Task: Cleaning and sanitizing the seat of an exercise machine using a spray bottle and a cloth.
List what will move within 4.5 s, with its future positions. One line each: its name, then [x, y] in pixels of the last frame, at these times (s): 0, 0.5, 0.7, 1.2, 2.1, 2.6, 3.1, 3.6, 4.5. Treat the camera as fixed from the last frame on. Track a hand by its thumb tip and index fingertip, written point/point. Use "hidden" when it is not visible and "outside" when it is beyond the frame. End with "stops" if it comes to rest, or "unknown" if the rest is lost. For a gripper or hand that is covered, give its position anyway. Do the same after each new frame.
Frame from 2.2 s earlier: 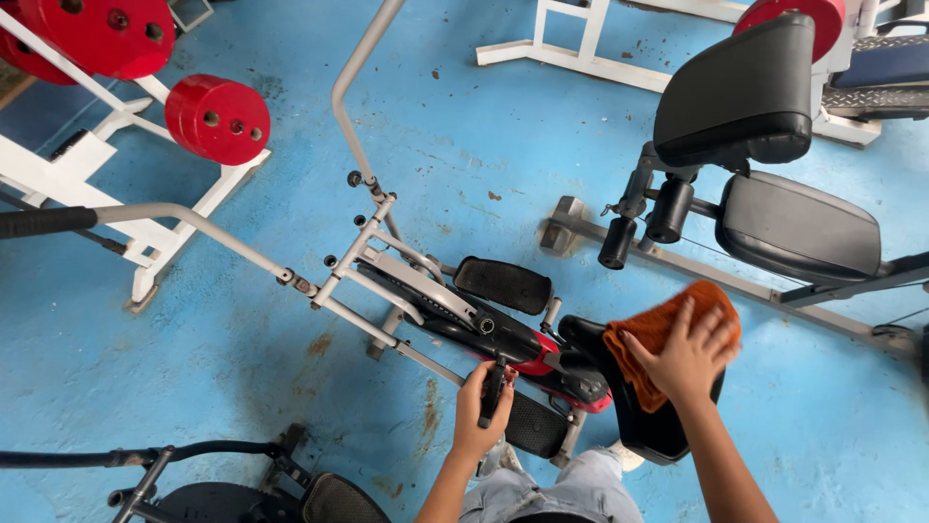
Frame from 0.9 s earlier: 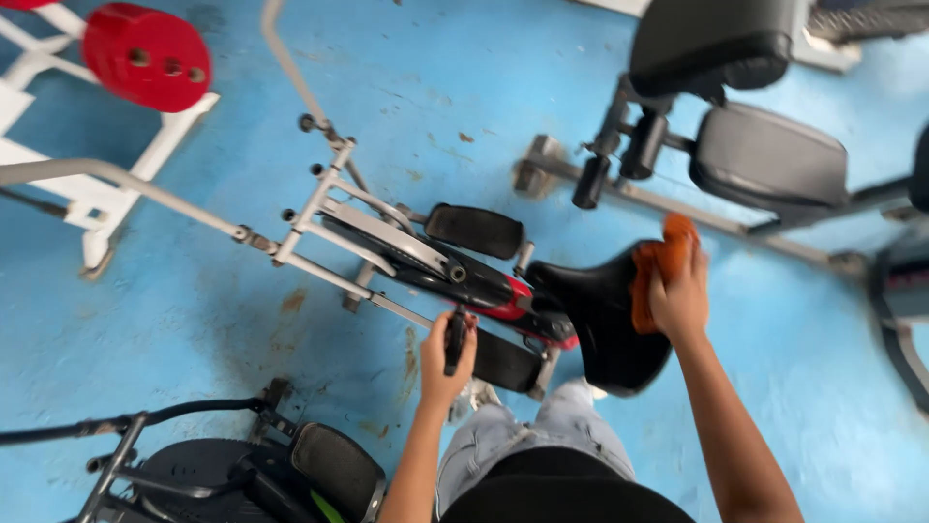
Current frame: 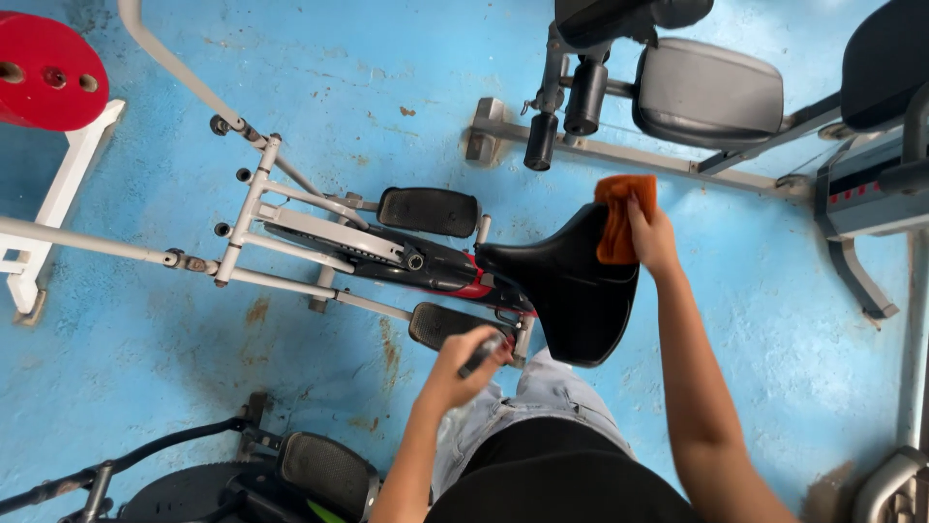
orange cleaning cloth: [623, 215] [845, 254] [791, 258] [588, 225] [549, 258] [491, 254] [514, 257] [500, 255] [591, 283]
clear spray bottle with black trigger head: [476, 362] [509, 353] [516, 354] [499, 355] [463, 348] [450, 358] [444, 358] [458, 365] [462, 367]
left hand: [513, 348]/[508, 341] [546, 339]/[536, 354] [551, 344]/[548, 354] [541, 331]/[547, 341] [484, 319]/[498, 324] [473, 330]/[485, 333] [465, 331]/[478, 334] [481, 336]/[491, 339] [488, 342]/[498, 342]
right hand: [634, 197]/[628, 205] [886, 257]/[870, 236] [814, 258]/[800, 241] [544, 238]/[556, 201] [531, 313]/[522, 253] [483, 277]/[483, 228] [504, 291]/[485, 240] [508, 291]/[472, 258] [572, 316]/[572, 259]

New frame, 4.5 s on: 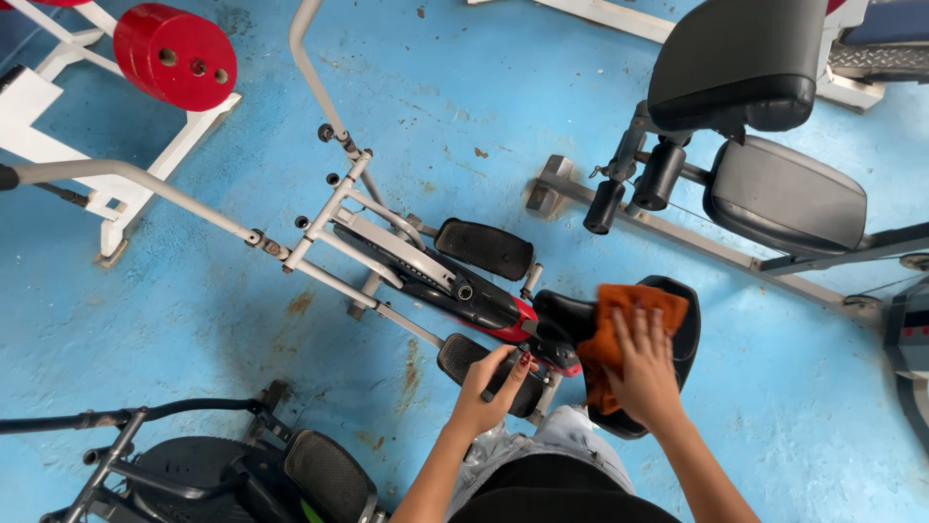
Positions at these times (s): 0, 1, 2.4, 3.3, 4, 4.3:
orange cleaning cloth: [629, 337] [648, 300] [540, 319] [636, 304] [615, 304] [533, 314]
clear spray bottle with black trigger head: [498, 379] [494, 354] [488, 433] [496, 440] [488, 437] [496, 441]
left hand: [528, 361]/[535, 365] [530, 327]/[534, 334] [518, 422]/[515, 407] [528, 437]/[525, 418] [515, 434]/[515, 409] [527, 438]/[522, 417]
right hand: [603, 365]/[615, 309] [620, 294]/[639, 270] [549, 307]/[561, 318] [623, 300]/[627, 293] [614, 297]/[626, 299] [548, 315]/[552, 315]

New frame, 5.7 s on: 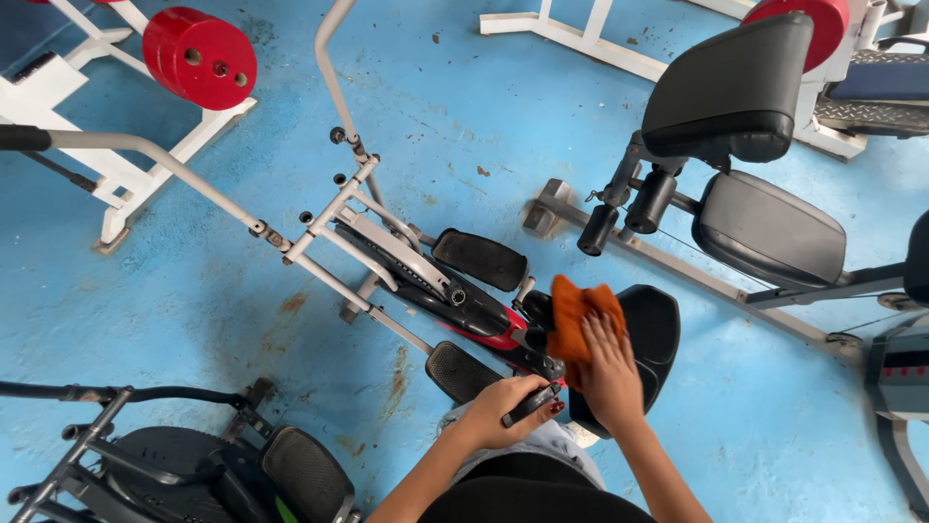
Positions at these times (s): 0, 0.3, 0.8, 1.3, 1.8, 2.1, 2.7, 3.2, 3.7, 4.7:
orange cleaning cloth: [584, 325] [677, 340] [667, 349] [669, 334] [695, 325] [685, 397] [662, 340] [662, 330] [654, 335] [658, 308]
clear spray bottle with black trigger head: [527, 405] [524, 400] [533, 403] [548, 400] [543, 393] [540, 390] [532, 387] [537, 382] [534, 378] [518, 379]
left hand: [558, 407]/[548, 397] [555, 401]/[547, 392] [565, 409]/[557, 392] [581, 401]/[573, 390] [574, 396]/[569, 382] [572, 389]/[563, 380] [562, 386]/[556, 375] [567, 380]/[560, 369] [564, 378]/[559, 370] [548, 365]/[549, 369]
right hand: [581, 362]/[588, 319] [685, 370]/[696, 351] [722, 370]/[700, 350] [713, 338]/[688, 332] [700, 347]/[705, 339] [726, 370]/[691, 347] [630, 363]/[636, 336] [620, 343]/[638, 313] [615, 324]/[649, 297] [617, 294]/[647, 278]

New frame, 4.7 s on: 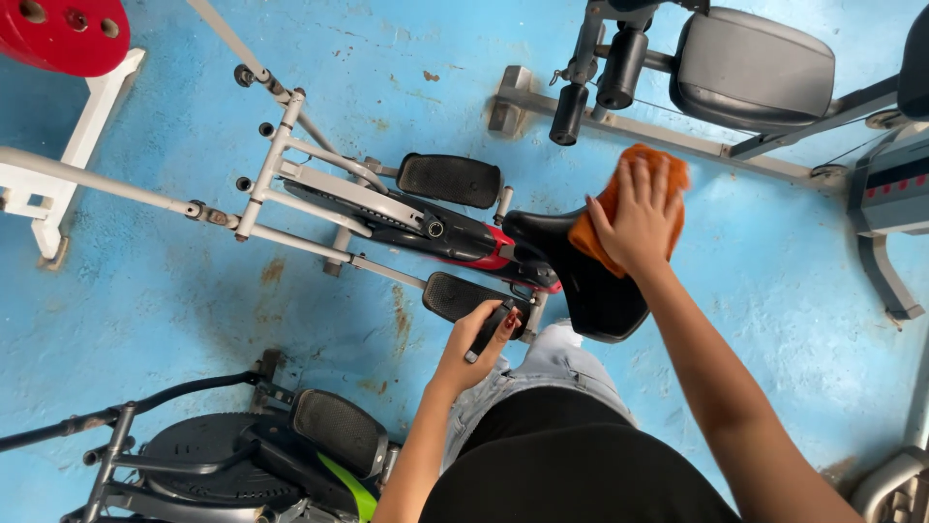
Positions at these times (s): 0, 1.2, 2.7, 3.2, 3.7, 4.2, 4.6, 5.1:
orange cleaning cloth: [630, 208] [524, 222] [590, 311] [646, 213] [646, 233] [654, 299] [663, 259] [648, 304]
clear spray bottle with black trigger head: [486, 334] [497, 366] [504, 351] [504, 357] [497, 354] [505, 352] [530, 336] [529, 331]
left hand: [514, 313]/[518, 313] [526, 363]/[521, 343] [532, 347]/[525, 323] [530, 354]/[524, 336] [528, 345]/[522, 330] [534, 346]/[529, 334] [563, 333]/[558, 327] [560, 325]/[557, 321]
right hand: [582, 203]/[613, 175] [527, 269]/[491, 240] [586, 358]/[574, 313] [610, 197]/[638, 162] [597, 253]/[631, 208] [650, 284]/[660, 263] [668, 240]/[664, 232] [644, 283]/[657, 265]

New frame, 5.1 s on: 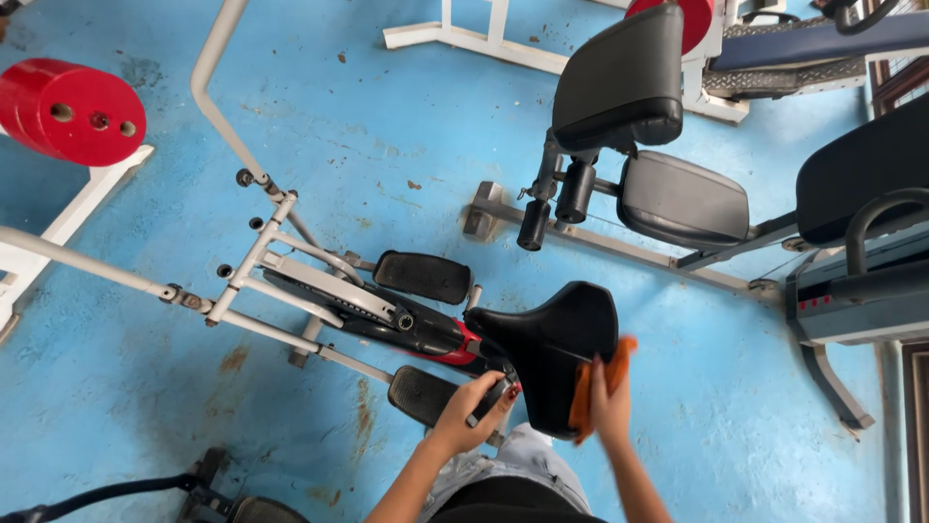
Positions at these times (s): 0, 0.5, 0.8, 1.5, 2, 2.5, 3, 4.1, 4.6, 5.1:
orange cleaning cloth: [599, 386] [595, 366] [608, 311] [530, 311] [467, 322] [486, 322] [470, 302] [561, 361] [478, 310] [545, 379]
clear spray bottle with black trigger head: [488, 402] [479, 409] [459, 404] [436, 410] [432, 427] [428, 429] [427, 423] [444, 392] [463, 418] [450, 413]
left hand: [516, 394]/[514, 394] [506, 398]/[505, 396] [486, 391]/[491, 384] [461, 397]/[463, 388] [454, 414]/[447, 399] [451, 413]/[449, 405] [450, 409]/[450, 404] [472, 379]/[470, 373] [487, 410]/[485, 403] [475, 400]/[474, 391]
right hand: [594, 365]/[605, 350] [562, 373]/[592, 341] [586, 307]/[611, 286] [503, 337]/[507, 295] [427, 296]/[458, 312] [451, 321]/[474, 294] [477, 343]/[458, 301] [540, 408]/[557, 341] [486, 334]/[484, 283] [541, 425]/[566, 366]

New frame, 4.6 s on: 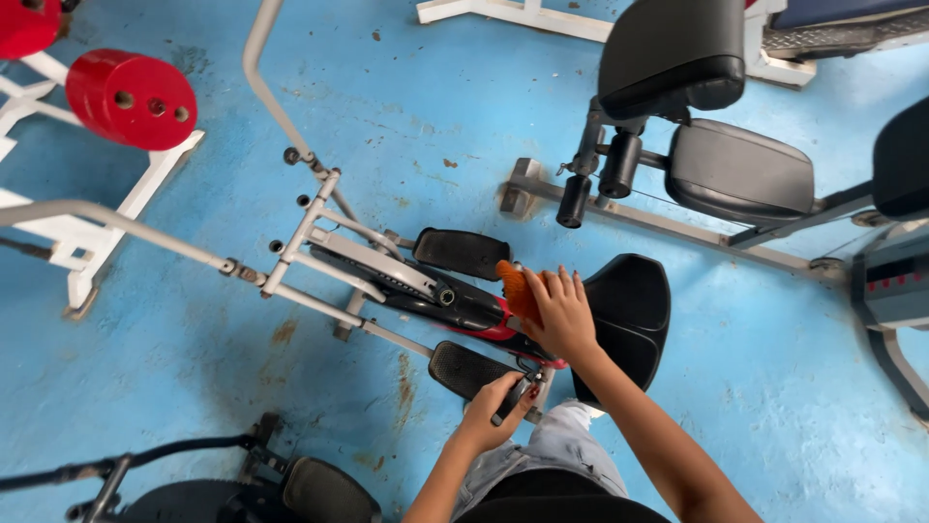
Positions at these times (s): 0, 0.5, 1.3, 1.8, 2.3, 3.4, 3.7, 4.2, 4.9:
orange cleaning cloth: [523, 295] [592, 365] [615, 364] [638, 298] [636, 392] [611, 274] [650, 314] [642, 310] [627, 337]
clear spray bottle with black trigger head: [509, 401] [497, 396] [486, 389] [491, 393] [498, 385] [510, 382] [489, 376] [515, 358] [524, 343]
left hand: [535, 393]/[531, 388] [522, 383]/[520, 375] [509, 383]/[503, 368] [516, 382]/[513, 374] [521, 377]/[519, 368] [535, 373]/[533, 369] [513, 364]/[512, 358] [543, 351]/[543, 346] [549, 327]/[551, 328]
right hand: [530, 319]/[529, 268] [587, 411]/[614, 352] [596, 380]/[640, 335] [645, 261]/[649, 276] [636, 385]/[677, 357] [622, 237]/[628, 265] [676, 292]/[656, 297] [648, 289]/[662, 270] [609, 330]/[647, 297]

